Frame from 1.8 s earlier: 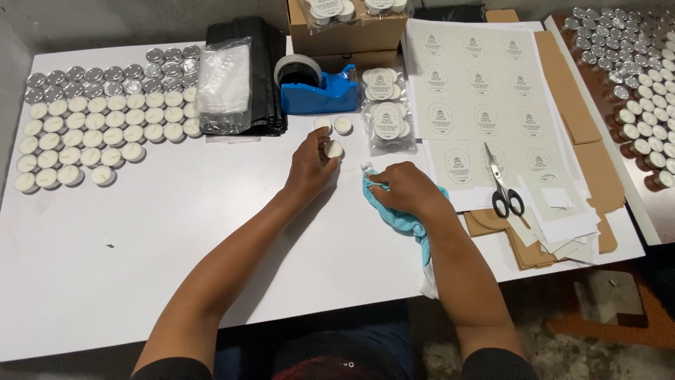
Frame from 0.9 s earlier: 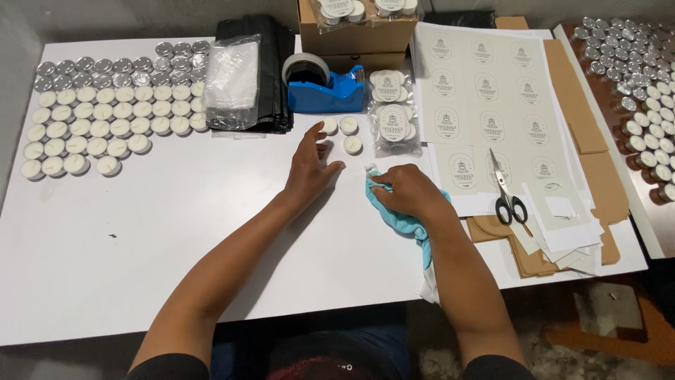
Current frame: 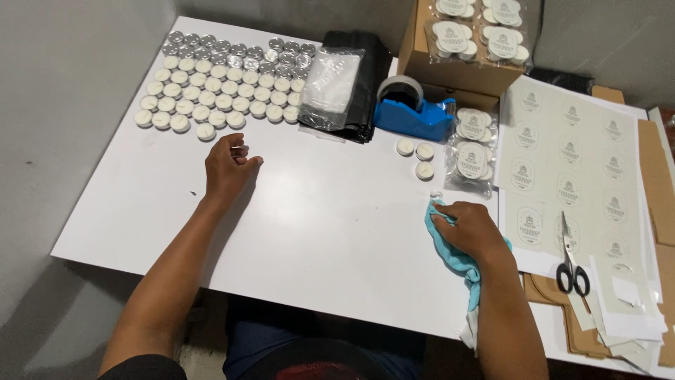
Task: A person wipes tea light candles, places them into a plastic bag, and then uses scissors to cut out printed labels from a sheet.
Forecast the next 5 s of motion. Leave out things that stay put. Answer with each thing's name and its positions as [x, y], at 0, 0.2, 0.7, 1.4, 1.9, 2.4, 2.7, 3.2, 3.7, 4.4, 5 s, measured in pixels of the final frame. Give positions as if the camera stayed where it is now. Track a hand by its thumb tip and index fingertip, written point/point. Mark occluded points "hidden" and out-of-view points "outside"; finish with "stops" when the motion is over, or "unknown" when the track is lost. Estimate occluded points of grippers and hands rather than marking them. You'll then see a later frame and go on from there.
white tea light candle: [206, 132] [205, 132] [204, 132] [220, 135] [333, 151] [372, 187] hidden hidden hidden [381, 200] hidden
light blue cloth: [459, 251] [459, 251] [459, 251] [459, 251] [450, 241] [437, 228] [433, 228] [435, 228] stops
left hand: [258, 163]/[239, 141] [231, 154]/[212, 138] [215, 141]/[188, 130] [231, 145]/[212, 134] [334, 165]/[328, 143] [372, 202]/[371, 181] [372, 208]/[375, 191] [375, 215]/[378, 199] [379, 212]/[379, 202] [382, 205]/[384, 199] [378, 200]/[383, 207]
right hand: [437, 215]/[435, 208] [437, 216]/[435, 208] [438, 216]/[435, 207] [433, 215]/[429, 207] [396, 217]/[394, 207] [388, 196]/[386, 179] [376, 215]/[375, 194] [382, 209]/[377, 189] [388, 210]/[381, 191] [395, 201]/[385, 181] [388, 214]/[384, 203]

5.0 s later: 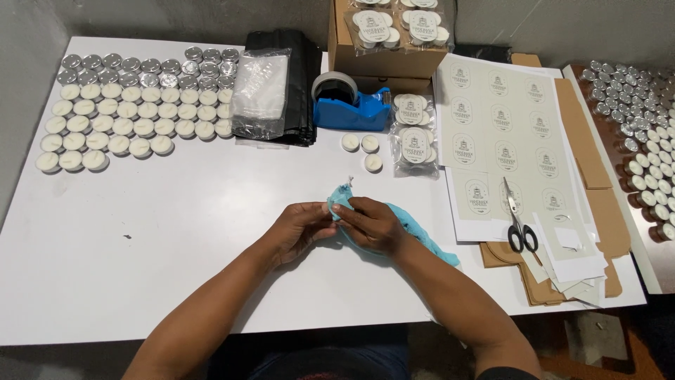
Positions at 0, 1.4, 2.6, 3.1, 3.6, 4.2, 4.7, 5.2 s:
white tea light candle: hidden [325, 214] [330, 189] [350, 163] stops
light blue cloth: [392, 222] [393, 224] [410, 226] stops
left hand: [330, 205]/[338, 210] [329, 214]/[337, 213] [332, 196]/[324, 179] [352, 172]/[342, 147] [352, 172]/[340, 151] [282, 170]/[262, 149] [288, 153]/[260, 133] [296, 144]/[262, 129]
right hand: [342, 218]/[336, 208] [343, 223]/[334, 205] [372, 206]/[372, 199] [377, 208]/[374, 199] [365, 214]/[362, 200] stops

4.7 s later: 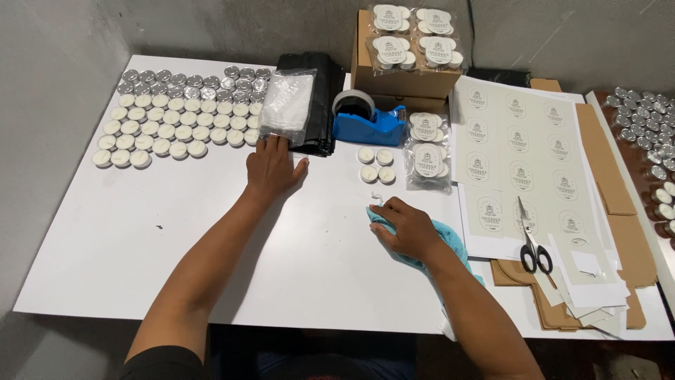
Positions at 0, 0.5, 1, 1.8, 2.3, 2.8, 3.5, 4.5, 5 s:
light blue cloth: [420, 240] [420, 240] [420, 240] [420, 240] [419, 238] [386, 267] [414, 220] stops
small clear plastic bag: hidden hidden hidden [282, 132] [281, 180] [284, 193] [309, 219] [328, 221] [329, 223]
left hand: [306, 162]/[283, 142] [314, 153]/[284, 139] [303, 159]/[284, 141] [277, 165]/[278, 166] [277, 185]/[271, 187] [267, 187]/[267, 191] [273, 203]/[278, 209] [300, 210]/[299, 213] [297, 207]/[298, 215]
right hand: [373, 225]/[373, 210] [374, 225]/[372, 211] [373, 224]/[372, 210] [373, 224]/[371, 210] [367, 222]/[365, 210] [335, 300]/[338, 306] [349, 233]/[347, 237] [353, 207]/[353, 214] [355, 209]/[354, 215]

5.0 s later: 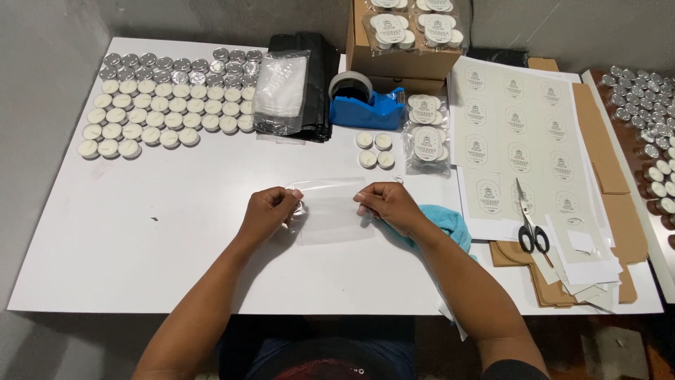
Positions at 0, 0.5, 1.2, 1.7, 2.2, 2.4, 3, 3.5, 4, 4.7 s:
white tea light candle: [386, 159] [386, 159] [386, 159] [381, 166] [349, 200] [346, 207] [341, 210] [337, 215] stops
white tea light candle: [367, 158] [367, 158] [367, 158] [367, 158] [367, 158] [367, 158] [367, 158] [367, 158] [365, 162] [352, 198]
small clear plastic bag: [330, 210] [328, 226] [319, 216] [320, 218] [320, 224] [320, 224] [319, 225] [321, 226] [320, 223] [323, 221]
left hand: [297, 194]/[298, 203] [323, 205]/[323, 204] [308, 196]/[312, 197] [308, 197]/[312, 195] [313, 202]/[316, 199] [313, 202]/[315, 200] [316, 204]/[316, 202] [313, 206]/[313, 201] [312, 203]/[312, 198] [313, 197]/[315, 194]
right hand: [357, 196]/[355, 201] [350, 208]/[348, 215] [383, 170]/[400, 153] [379, 177]/[388, 164] [353, 210]/[349, 190] [355, 216]/[348, 196] [361, 211]/[347, 179] [375, 171]/[376, 161] [364, 170]/[373, 159] [356, 207]/[352, 187]

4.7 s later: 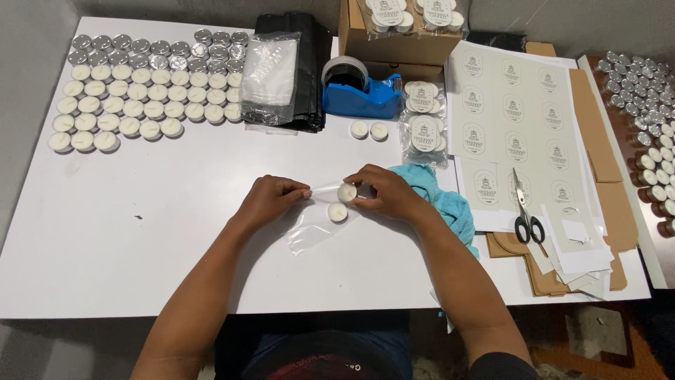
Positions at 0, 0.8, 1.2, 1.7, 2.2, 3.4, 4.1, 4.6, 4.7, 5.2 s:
white tea light candle: [337, 212] [337, 212] [337, 212] [337, 212] [337, 212] [337, 212] [317, 226] [305, 234] [304, 238] [299, 222]
white tea light candle: [347, 192] [359, 184] [353, 192] [348, 189] [336, 196] [322, 203] [312, 208] [300, 216] [299, 219] [301, 203]
small clear plastic bag: [319, 217] [317, 216] [317, 216] [318, 217] [318, 218] [314, 218] [306, 220] [302, 222] [302, 223] [310, 218]
left hand: [307, 193]/[309, 189] [308, 193]/[308, 189] [307, 195]/[308, 190] [308, 193]/[310, 189] [310, 195]/[309, 188] [308, 198]/[308, 184] [296, 251]/[285, 203] [296, 252]/[286, 203] [298, 252]/[287, 203] [290, 245]/[284, 199]
right hand: [352, 202]/[347, 181] [363, 195]/[359, 173] [358, 202]/[353, 181] [353, 198]/[347, 178] [358, 196]/[342, 172] [348, 200]/[346, 200] [335, 195]/[327, 201] [323, 207]/[312, 204] [324, 209]/[313, 208] [373, 154]/[376, 145]

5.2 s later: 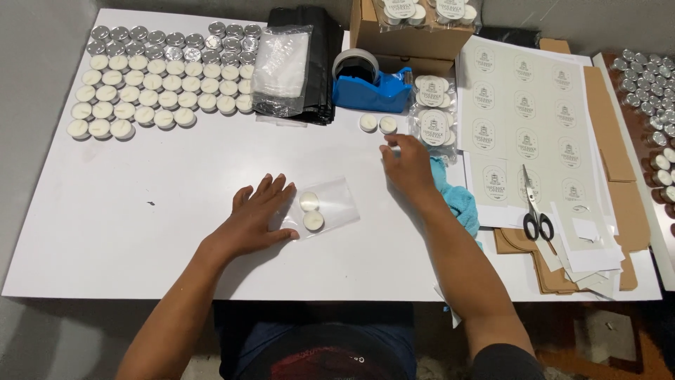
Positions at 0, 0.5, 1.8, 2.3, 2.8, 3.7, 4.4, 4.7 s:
white tea light candle: [388, 125] [388, 126] [361, 193] [349, 200] [335, 202] [326, 202] stops
white tea light candle: [368, 122] [368, 122] [368, 122] [368, 122] [368, 122] [368, 122] [371, 157] [362, 192]
small clear plastic bag: [319, 209] [323, 196] stops
left hand: [299, 235]/[293, 189] [295, 206]/[294, 177] [293, 203]/[290, 175] [295, 202]/[290, 174] [294, 203]/[290, 174] [296, 204]/[290, 174] [292, 203]/[289, 176] [290, 202]/[289, 174]
right hand: [382, 148]/[385, 139] [377, 139]/[396, 116] [365, 206]/[362, 183] [359, 211]/[365, 178] [367, 208]/[355, 177] [374, 146]/[379, 129] [369, 171]/[377, 152] [365, 205]/[364, 186]

